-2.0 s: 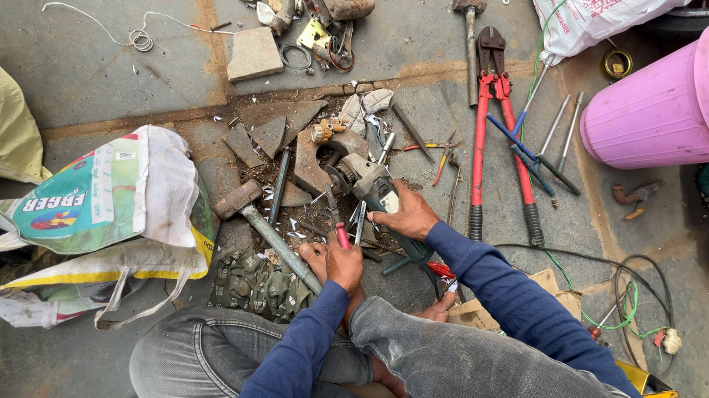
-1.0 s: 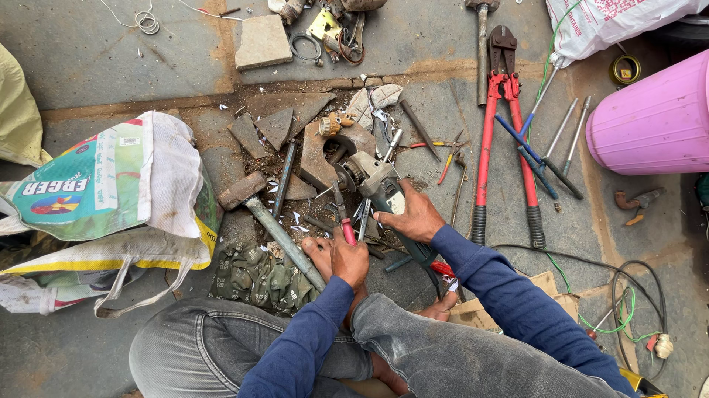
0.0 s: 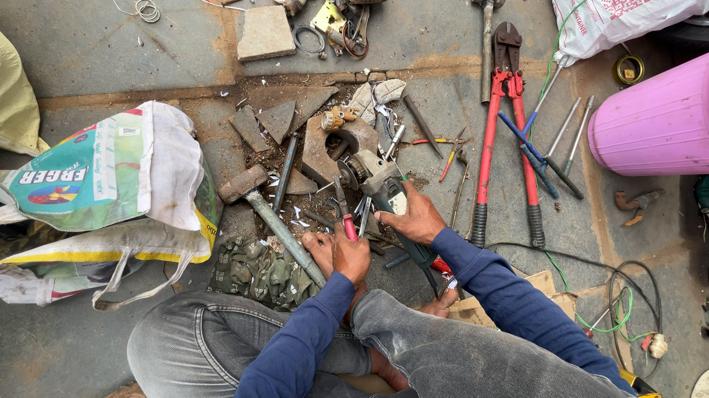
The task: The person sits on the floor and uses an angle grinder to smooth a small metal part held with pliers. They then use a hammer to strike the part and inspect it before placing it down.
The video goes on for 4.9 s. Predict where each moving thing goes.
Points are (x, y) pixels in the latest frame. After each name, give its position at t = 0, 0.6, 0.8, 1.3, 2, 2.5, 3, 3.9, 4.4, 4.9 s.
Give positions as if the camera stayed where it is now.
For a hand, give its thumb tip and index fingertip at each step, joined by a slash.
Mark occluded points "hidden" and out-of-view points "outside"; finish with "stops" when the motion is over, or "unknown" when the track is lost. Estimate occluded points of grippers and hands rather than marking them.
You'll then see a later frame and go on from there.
angle grinder: (391, 201) (406, 205) (429, 201) (492, 192) (592, 229) (667, 256) (654, 268) (621, 250) stops
red-handled pliers: (347, 219) (357, 220) (355, 222) (354, 220) (368, 224) (392, 219) (443, 259) (398, 194) (403, 82) (326, 171)
left hand: (362, 239)/(344, 224) (370, 241)/(355, 226) (372, 240)/(367, 227) (377, 234)/(375, 229) (394, 237)/(387, 220) (418, 226)/(411, 215) (461, 289)/(455, 267) (395, 225)/(386, 208) (413, 107)/(410, 97) (337, 196)/(340, 174)
right hand: (374, 217)/(394, 184) (390, 215)/(404, 184) (424, 199)/(425, 189) (513, 165)/(485, 179) (594, 218)/(583, 217) (676, 243)/(673, 249) (669, 245)/(669, 257) (492, 241)/(497, 226) (462, 256)/(459, 236) (493, 239)/(490, 226)

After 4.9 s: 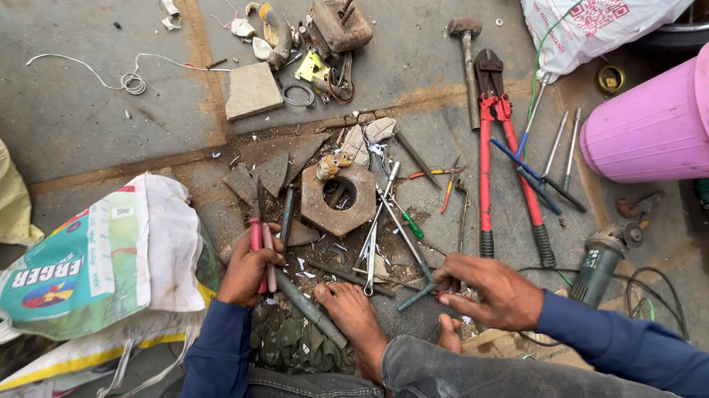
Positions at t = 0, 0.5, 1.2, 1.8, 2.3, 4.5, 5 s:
red-handled pliers: (260, 229) (245, 226) (253, 217) (247, 221) (241, 219) hidden hidden
small metal piece: hidden hidden hidden (458, 171) (383, 166) outside hidden
left hand: (275, 257)/(278, 228) (264, 250)/(264, 229) (270, 245)/(269, 223) (267, 249)/(264, 227) (261, 247)/(257, 225) unknown
right hand: (443, 302)/(440, 285) (408, 214)/(390, 200) (340, 205)/(322, 197) (437, 187)/(440, 178) (384, 178)/(383, 172) outside outside

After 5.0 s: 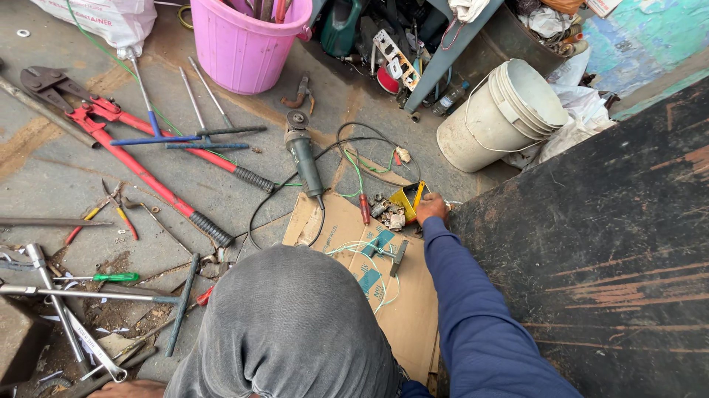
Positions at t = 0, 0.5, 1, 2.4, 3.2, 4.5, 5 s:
right hand: (419, 196)/(422, 192) (357, 158)/(354, 153) (129, 182)/(117, 170) outside outside outside outside

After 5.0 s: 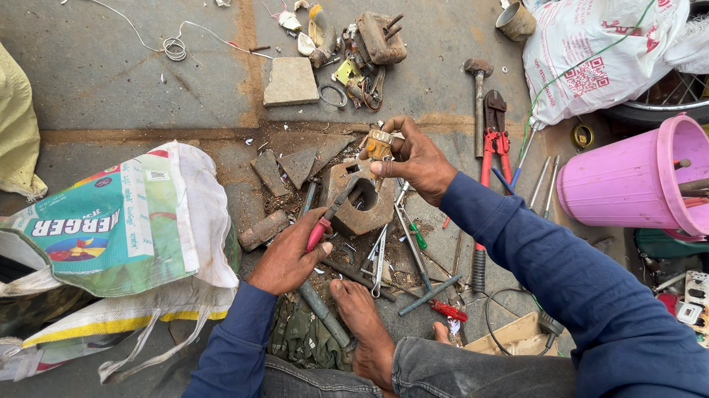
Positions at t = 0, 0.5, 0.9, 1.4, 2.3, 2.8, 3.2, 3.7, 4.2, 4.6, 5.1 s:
angle grinder: (551, 322) (551, 322) (551, 322) (551, 322) (551, 322) (551, 322) (551, 322) (551, 322) (551, 322) (551, 322) (590, 312)
red-handled pliers: (325, 222) (320, 220) (320, 219) (314, 217) (307, 214) (310, 217) (310, 216) (306, 213) (316, 226) (347, 272) (381, 320)
brass valve fitting: (379, 145) (370, 149) (372, 156) (360, 171) (349, 180) (348, 182) (339, 185) (335, 184) (326, 188) (333, 215) (348, 269)
left hand: (329, 248)/(324, 208) (330, 244)/(319, 200) (331, 245)/(319, 201) (325, 242)/(309, 200) (323, 238)/(311, 200) (325, 242)/(311, 207) (329, 244)/(317, 212) (325, 241)/(312, 208) (331, 255)/(329, 231) (377, 293)/(361, 275) (428, 325)/(416, 308)
right hand: (375, 167)/(382, 131) (370, 167)/(374, 125) (361, 173)/(378, 144) (348, 189)/(366, 161) (332, 199)/(351, 169) (331, 201)/(352, 171) (328, 206)/(345, 175) (327, 205)/(338, 171) (485, 236)/(468, 197) (554, 328)/(557, 308) (606, 334)/(620, 341)

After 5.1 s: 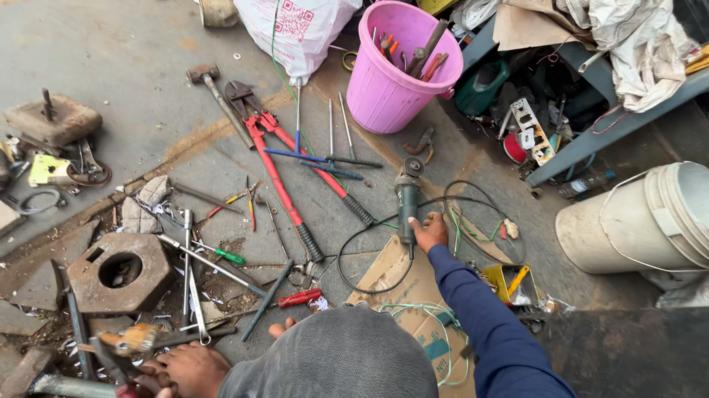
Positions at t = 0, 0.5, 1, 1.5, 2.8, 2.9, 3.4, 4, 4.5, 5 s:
angle grinder: (408, 203) (411, 188) (331, 189) (217, 243) (218, 246) (211, 255) (193, 261) (180, 268) stops
red-handled pliers: (120, 381) (166, 350) (173, 324) (174, 328) (102, 336) (107, 330) (101, 330) (107, 328) (106, 327) (112, 325)
brass valve fitting: (133, 338) (176, 314) (167, 273) (162, 283) (93, 305) (98, 300) (97, 297) (98, 296) (95, 297) (102, 295)
left hand: (194, 344)/(187, 333) (205, 337)/(191, 322) (210, 321)/(199, 303) (211, 323)/(206, 309) (133, 343)/(110, 341) (131, 341)/(110, 340) (124, 338)/(101, 333) (129, 339)/(103, 335) (129, 338)/(102, 334) (135, 338)/(107, 334)
right hand: (406, 218)/(427, 214) (400, 197)/(404, 201) (321, 196)/(319, 187) (189, 256)/(181, 257) (159, 268)/(174, 252) (155, 285)/(170, 256) (133, 296)/(164, 244) (106, 306)/(140, 259) (117, 304)/(148, 265) (116, 307)/(148, 259)

